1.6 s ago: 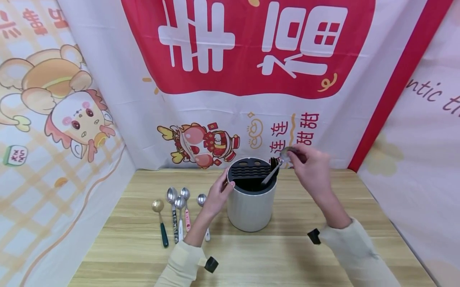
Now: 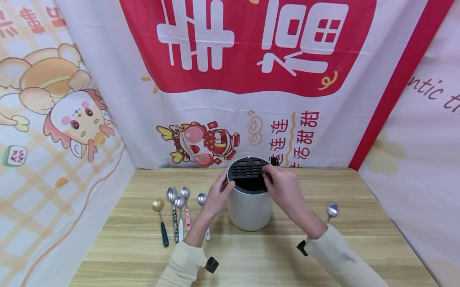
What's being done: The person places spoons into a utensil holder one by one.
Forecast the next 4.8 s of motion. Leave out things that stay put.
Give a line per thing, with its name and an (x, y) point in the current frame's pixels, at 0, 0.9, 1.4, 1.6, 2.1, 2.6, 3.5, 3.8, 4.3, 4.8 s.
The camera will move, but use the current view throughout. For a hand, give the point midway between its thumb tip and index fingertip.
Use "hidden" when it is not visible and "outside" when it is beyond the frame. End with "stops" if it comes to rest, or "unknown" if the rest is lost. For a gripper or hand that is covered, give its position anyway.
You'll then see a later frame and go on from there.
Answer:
right hand: (259, 172) (306, 167) (318, 180) (320, 184) (327, 197) (326, 207) (329, 204) (329, 200) (324, 194) (318, 188)

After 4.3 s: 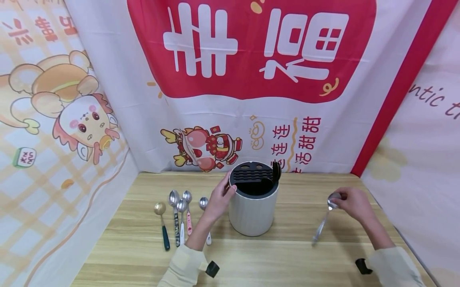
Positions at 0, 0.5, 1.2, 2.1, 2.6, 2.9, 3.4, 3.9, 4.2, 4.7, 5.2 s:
plain silver spoon: (326, 216) (318, 210) (308, 201) (295, 185) (286, 175) (280, 174) (273, 176) (266, 182) hidden hidden hidden
right hand: (326, 200) (320, 193) (314, 182) (303, 165) (299, 153) (291, 154) (273, 166) (260, 177) (257, 182) (255, 183) (256, 186)

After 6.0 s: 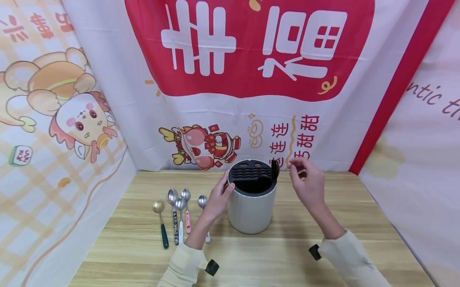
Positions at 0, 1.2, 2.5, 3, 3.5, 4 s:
gold spoon with green handle: (162, 223) (162, 223) (162, 223) (161, 223) (161, 217) (167, 205)
left hand: (228, 173) (216, 181) (159, 217) (160, 227) (160, 220) (166, 206)
right hand: (285, 164) (271, 170) stops

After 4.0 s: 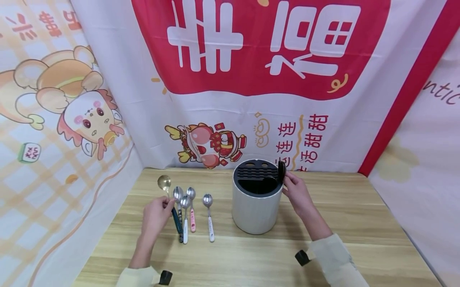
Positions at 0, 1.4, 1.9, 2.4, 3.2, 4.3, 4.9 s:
gold spoon with green handle: (172, 204) (204, 180) (216, 167) (229, 166) (237, 172) stops
left hand: (171, 204) (203, 180) (214, 167) (228, 164) (238, 170) (237, 169) (233, 171)

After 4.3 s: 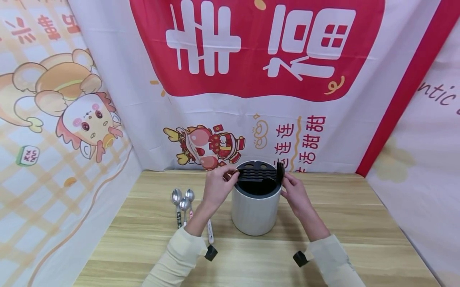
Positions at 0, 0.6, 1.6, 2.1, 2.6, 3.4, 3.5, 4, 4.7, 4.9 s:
spoon with black patterned handle: (178, 215) (178, 215) (178, 215) (178, 215) (176, 215) (174, 211) (174, 208) (176, 202) (195, 196) (197, 194)
left hand: (236, 171) (232, 173) (189, 198) (176, 214) (177, 221) (173, 216) (173, 214) (177, 205) (189, 194) (192, 192)

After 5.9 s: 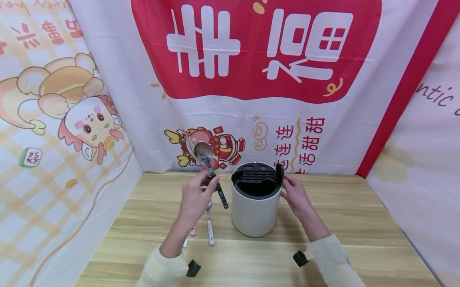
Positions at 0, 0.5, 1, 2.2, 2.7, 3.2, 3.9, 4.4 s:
spoon with black patterned handle: (213, 175) (224, 166) (234, 162) (239, 171) (240, 174) (243, 175) stops
left hand: (214, 178) (226, 168) (234, 161) (239, 166) (240, 164) (244, 168) (224, 165) (206, 179)

